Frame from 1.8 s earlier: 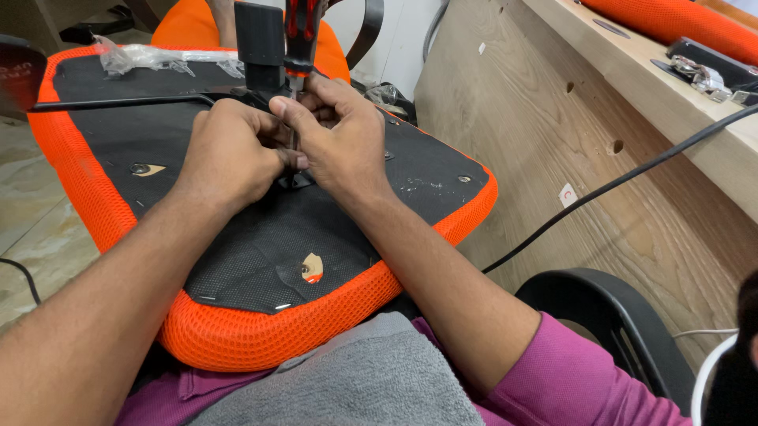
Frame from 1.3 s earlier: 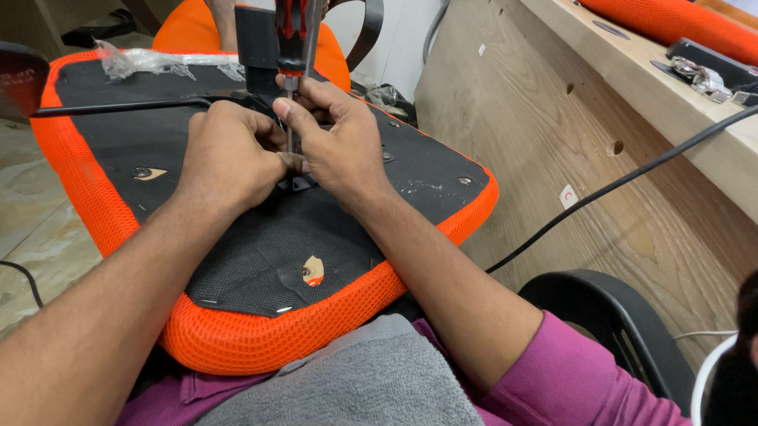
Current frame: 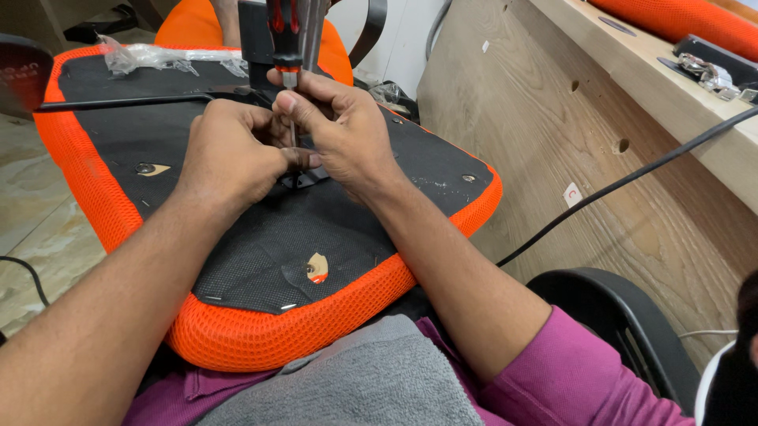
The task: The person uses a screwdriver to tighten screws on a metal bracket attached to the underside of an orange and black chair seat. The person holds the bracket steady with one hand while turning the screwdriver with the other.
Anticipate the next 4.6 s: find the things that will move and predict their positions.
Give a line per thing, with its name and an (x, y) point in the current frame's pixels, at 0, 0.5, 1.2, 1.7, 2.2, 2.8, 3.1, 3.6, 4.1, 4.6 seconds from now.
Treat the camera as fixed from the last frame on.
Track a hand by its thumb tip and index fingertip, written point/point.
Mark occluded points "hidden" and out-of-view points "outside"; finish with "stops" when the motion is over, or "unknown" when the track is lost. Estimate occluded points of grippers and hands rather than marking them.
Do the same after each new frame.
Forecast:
red and black screwdriver: (288, 57) (299, 60) (304, 58) (303, 60) (305, 62) (301, 61) (305, 60) (326, 50) (304, 38) (313, 43)
left hand: (319, 157)/(287, 158) (304, 158)/(298, 150) (303, 169)/(299, 155) (307, 170)/(293, 160) (309, 167)/(297, 158) (305, 162)/(305, 155) (314, 151)/(294, 142) (307, 155)/(312, 133) (308, 145)/(303, 141) (314, 151)/(309, 130)
right hand: (285, 99)/(274, 76) (281, 102)/(283, 97) (286, 105)/(285, 90) (284, 112)/(297, 105) (296, 109)/(306, 82) (295, 102)/(289, 82) (289, 110)/(298, 94) (310, 65)/(300, 41) (280, 84)/(291, 61) (288, 76)/(296, 31)

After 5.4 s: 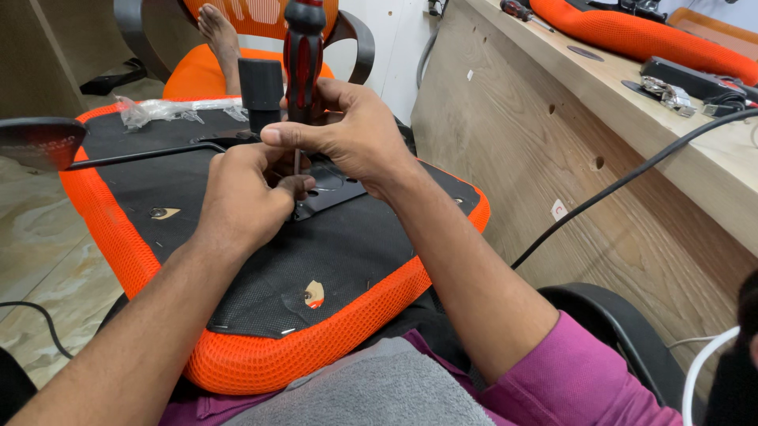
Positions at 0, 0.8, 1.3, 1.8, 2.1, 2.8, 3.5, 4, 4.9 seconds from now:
right hand: (274, 139)/(288, 112) (281, 120)/(290, 73) (271, 125)/(293, 120) (275, 135)/(295, 122) (292, 118)/(294, 79) (291, 118)/(294, 74) (298, 119)/(291, 80) (284, 128)/(280, 85) (280, 136)/(287, 99)

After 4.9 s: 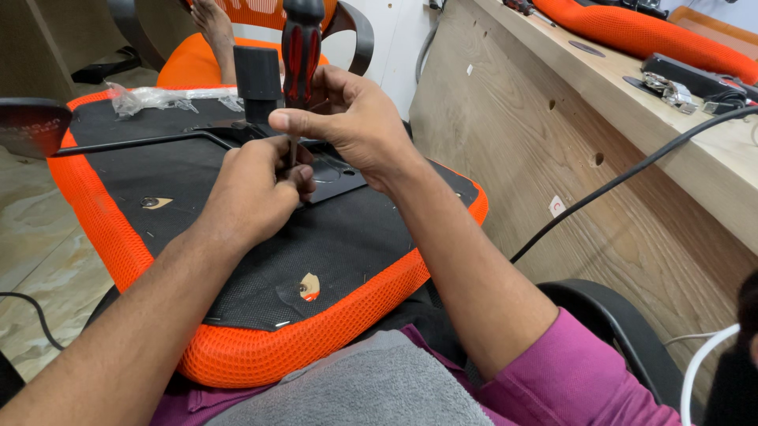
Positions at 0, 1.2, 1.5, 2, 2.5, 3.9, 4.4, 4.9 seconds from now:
red and black screwdriver: (297, 90) (297, 91) (296, 92) (299, 84) (304, 91) (313, 90) (304, 92) (305, 93)
left hand: (298, 172)/(306, 173) (287, 171)/(303, 173) (303, 171)/(302, 176) (295, 175)/(298, 178) (299, 175)/(302, 175) (320, 169)/(301, 166) (304, 172)/(300, 182) (311, 172)/(297, 172)
right hand: (277, 125)/(285, 88) (288, 125)/(279, 77) (282, 134)/(284, 91) (250, 34)/(288, 91) (256, 26)/(256, 62) outside/(297, 47) (266, 13)/(276, 53) (268, 8)/(300, 60)

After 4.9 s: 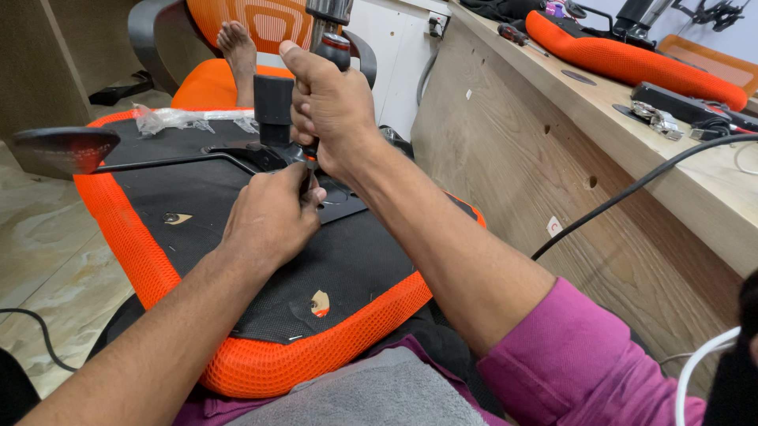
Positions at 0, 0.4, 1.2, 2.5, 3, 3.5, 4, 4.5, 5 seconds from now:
left hand: (321, 194)/(307, 193) (312, 222)/(301, 213) (312, 224)/(303, 217) (304, 215)/(304, 209) (304, 217)/(303, 214) (305, 216)/(304, 213) (309, 222)/(303, 217) (304, 221)/(302, 214) (302, 220)/(304, 216)
right hand: (287, 49)/(315, 94) (284, 49)/(299, 85) (262, 60)/(319, 103) (307, 35)/(311, 91) (299, 38)/(315, 95) (287, 35)/(320, 97) (277, 64)/(315, 96) (282, 60)/(316, 95) (283, 56)/(303, 91)

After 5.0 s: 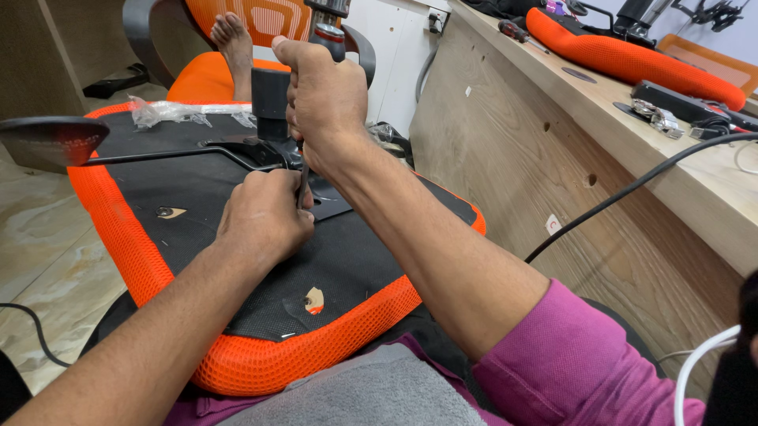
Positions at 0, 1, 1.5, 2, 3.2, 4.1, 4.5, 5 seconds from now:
right hand: (281, 47)/(302, 83) (293, 33)/(291, 89) (278, 38)/(325, 87) (283, 44)/(305, 86) (274, 33)/(322, 86) (274, 83)/(313, 88) (279, 89)/(316, 87) (252, 36)/(278, 82)

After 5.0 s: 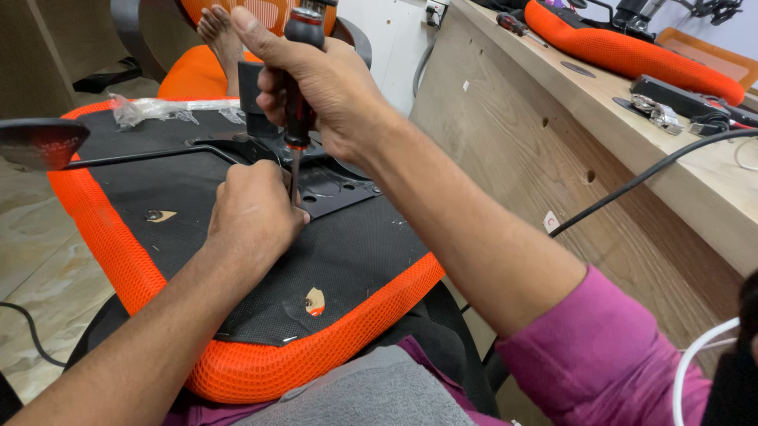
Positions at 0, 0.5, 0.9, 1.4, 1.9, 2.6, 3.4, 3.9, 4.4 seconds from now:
red and black screwdriver: (298, 112) (303, 115) (302, 118) (307, 119) (304, 121) (314, 111) (311, 115) (309, 117) (322, 121)
left hand: (305, 218)/(287, 204) (301, 27)/(306, 39) (357, 86)/(377, 81) (356, 72)/(362, 77) (332, 36)/(316, 51) (379, 1)/(334, 61) (391, 53)/(338, 74) (357, 36)/(341, 64) (403, 64)/(341, 86)
right hand: (241, 28)/(270, 76) (274, 43)/(287, 82) (265, 77)/(279, 84) (298, 67)/(303, 94) (301, 51)/(324, 97) (282, 132)/(306, 146) (278, 140)/(316, 159) (280, 173)/(271, 184) (262, 170)/(279, 182)

